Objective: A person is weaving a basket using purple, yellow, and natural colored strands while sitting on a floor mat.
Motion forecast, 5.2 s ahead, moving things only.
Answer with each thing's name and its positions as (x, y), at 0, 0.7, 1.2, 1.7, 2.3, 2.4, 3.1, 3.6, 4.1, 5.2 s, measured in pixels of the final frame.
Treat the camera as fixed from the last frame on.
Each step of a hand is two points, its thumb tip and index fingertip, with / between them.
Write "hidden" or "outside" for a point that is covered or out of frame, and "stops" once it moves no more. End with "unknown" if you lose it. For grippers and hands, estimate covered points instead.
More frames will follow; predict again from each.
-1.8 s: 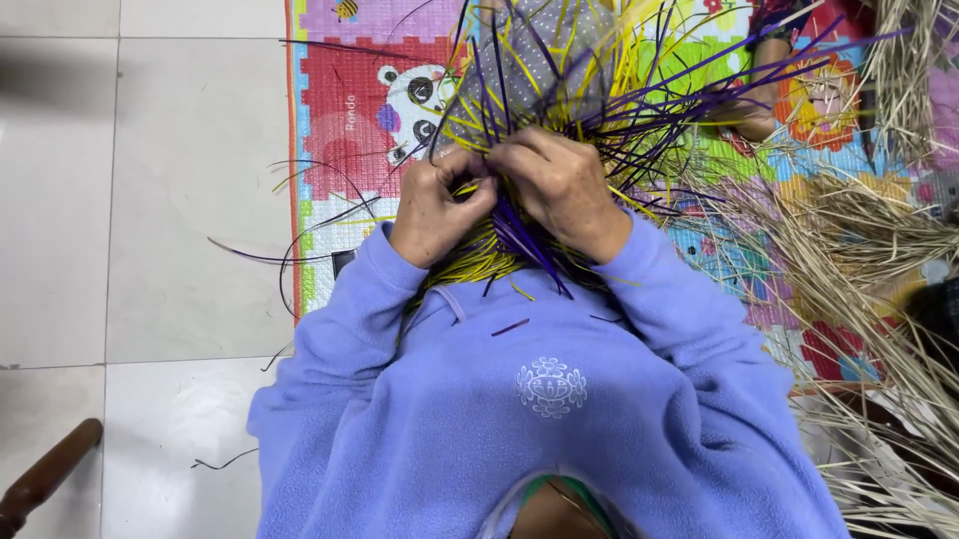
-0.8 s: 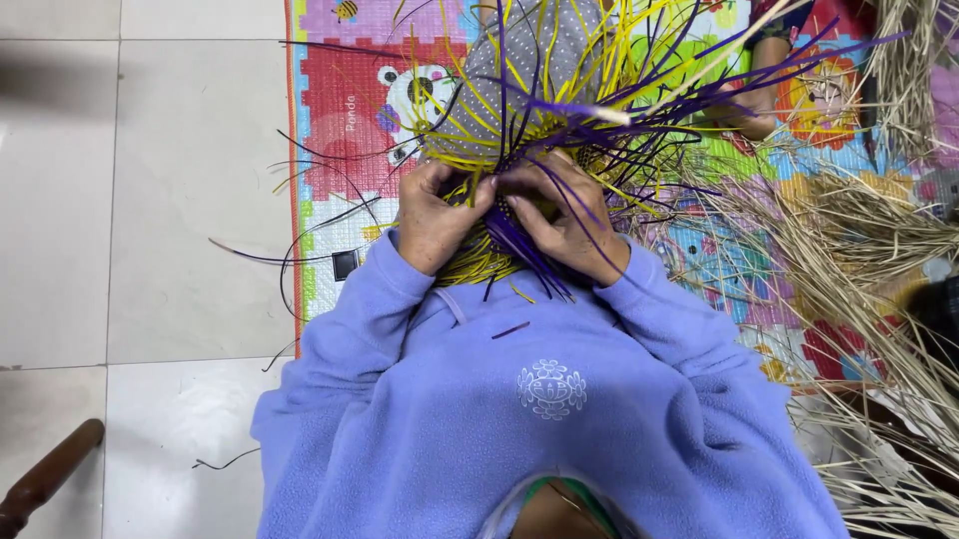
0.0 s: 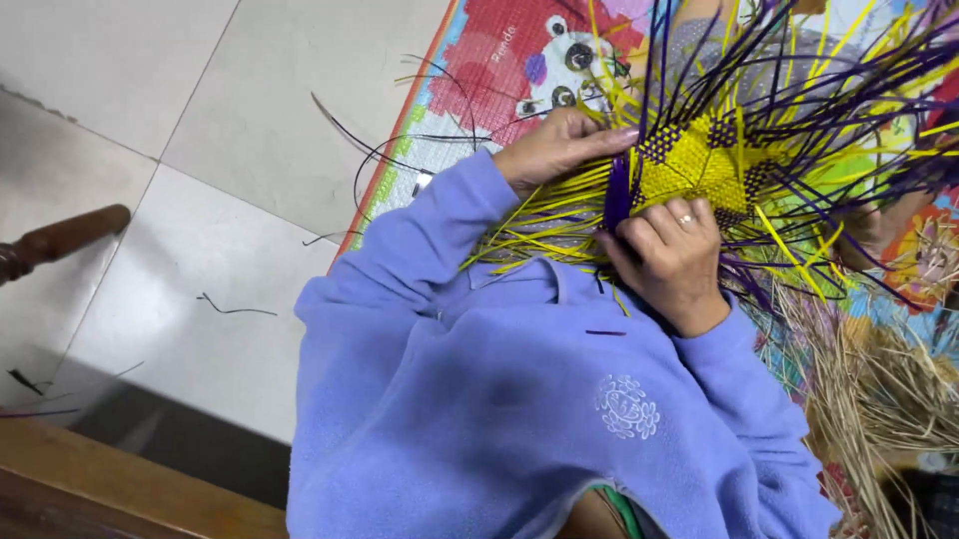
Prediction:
purple and yellow woven basket: (689, 168) (687, 171) (685, 167) (694, 179) (695, 175) (697, 176) (715, 187) stops
purple strand with pale tip: (393, 162) (380, 162) (380, 97) (407, 48) (476, 72) (481, 66) (691, 329) (686, 371) (666, 398) (791, 301)
left hand: (627, 143)/(607, 164) (465, 154)/(446, 156) (453, 127)/(450, 124) (462, 119)/(457, 108) (453, 106)/(448, 107) (446, 113)/(442, 115) (596, 288)/(595, 284) (584, 297)/(585, 291) (568, 302)/(568, 299) (496, 221)/(500, 220)
right hand: (599, 226)/(626, 232) (643, 235)/(666, 244) (668, 256)/(687, 263) (646, 269)/(668, 277) (636, 272)/(654, 280) (636, 273)/(648, 279) (624, 300)/(617, 300) (666, 324)/(615, 296) (620, 321)/(598, 308) outside

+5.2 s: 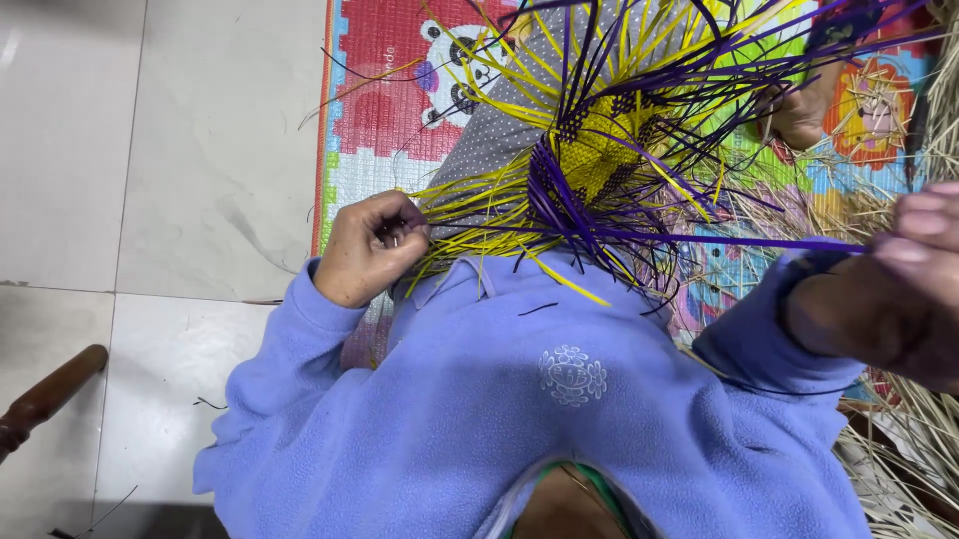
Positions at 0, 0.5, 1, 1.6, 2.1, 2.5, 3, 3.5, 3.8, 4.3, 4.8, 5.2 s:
purple strand with pale tip: (689, 240) (767, 234) (726, 274) (643, 355) (517, 237) (487, 227) (466, 237) (378, 265) (427, 340) (587, 340) (633, 244) (647, 147)
left hand: (420, 236)/(423, 235) (363, 191)/(365, 191) (235, 159)/(234, 156) (543, 300)/(552, 289) (504, 231)/(486, 237) (523, 253)/(538, 249) (395, 170)/(397, 169) (133, 120)/(136, 122) (23, 145)/(23, 144) (315, 220)/(321, 248) (574, 207)/(567, 215) (563, 169)/(557, 132)

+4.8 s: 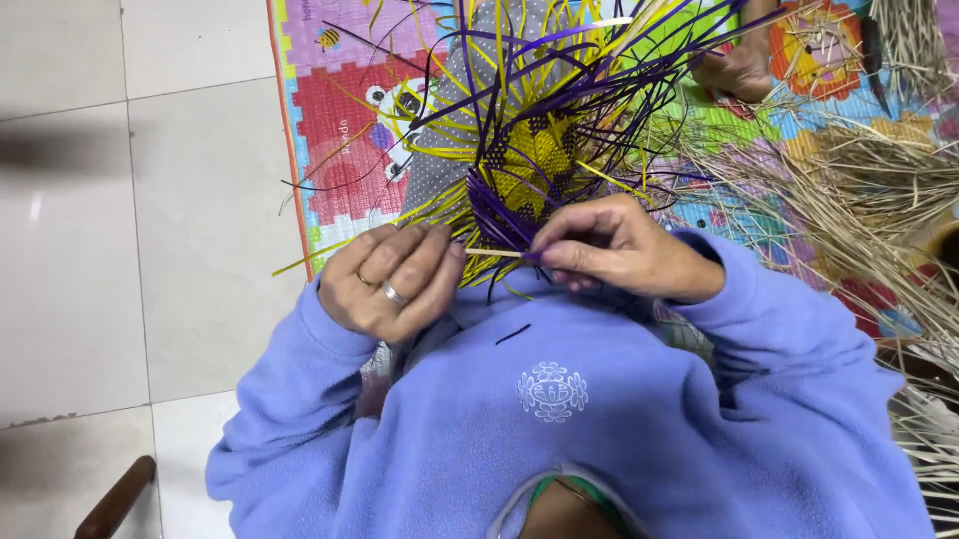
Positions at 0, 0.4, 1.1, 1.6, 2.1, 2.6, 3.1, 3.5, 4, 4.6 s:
purple and yellow woven basket: (527, 165) (527, 165) (520, 182) (516, 182) (513, 171) stops
purple strand with pale tip: (536, 258) (530, 167) (463, 167) (460, 165) (436, 166) (429, 169) stops
left hand: (459, 244)/(457, 252) (453, 210)/(440, 179) (409, 156)/(410, 174) (411, 184)/(413, 191) (329, 220)/(334, 231) (320, 240)/(316, 249) (336, 264)/(335, 267) (317, 244)/(322, 240) (312, 248)/(327, 248) (329, 261)/(332, 252)
right hand: (548, 261)/(537, 260) (541, 217)/(526, 216) (490, 171)/(490, 158) (485, 167)/(484, 160) (486, 158)/(485, 153) stops

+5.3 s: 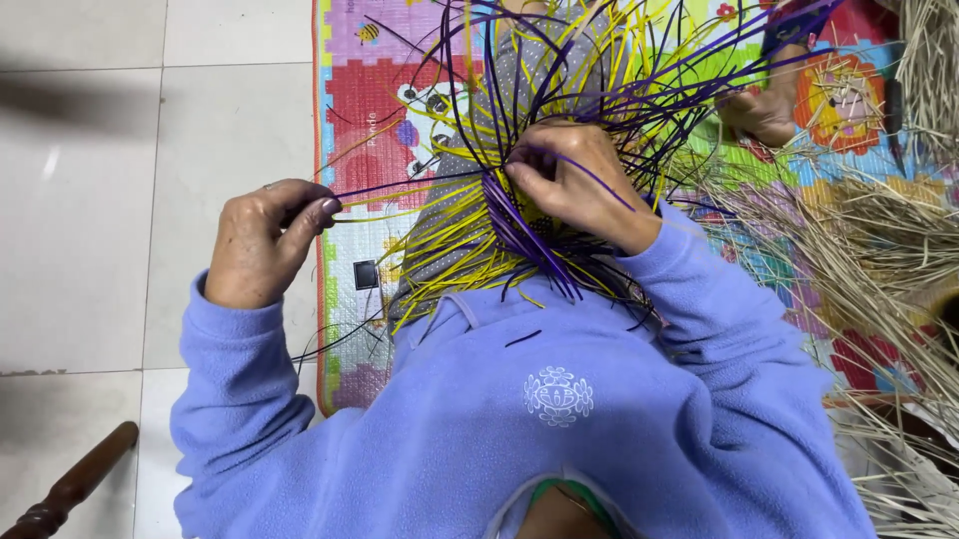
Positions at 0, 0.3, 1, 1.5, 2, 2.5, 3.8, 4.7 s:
purple and yellow woven basket: (539, 192) (535, 190) (531, 194) (530, 196) (530, 198) (532, 200) (538, 205) (562, 196)
left hand: (328, 207)/(333, 201) (368, 168)/(353, 144) (482, 172)/(475, 181) (483, 174)/(477, 185) (484, 179)/(479, 188) (482, 183)/(476, 186) (490, 189)/(483, 189) (501, 186)/(504, 182)
right hand: (516, 167)/(516, 164) (508, 167)/(512, 163) (511, 169)/(510, 166) (507, 185)/(505, 165) (499, 173)/(493, 162) (510, 175)/(498, 159) (516, 182)/(508, 166) (545, 193)/(546, 187)

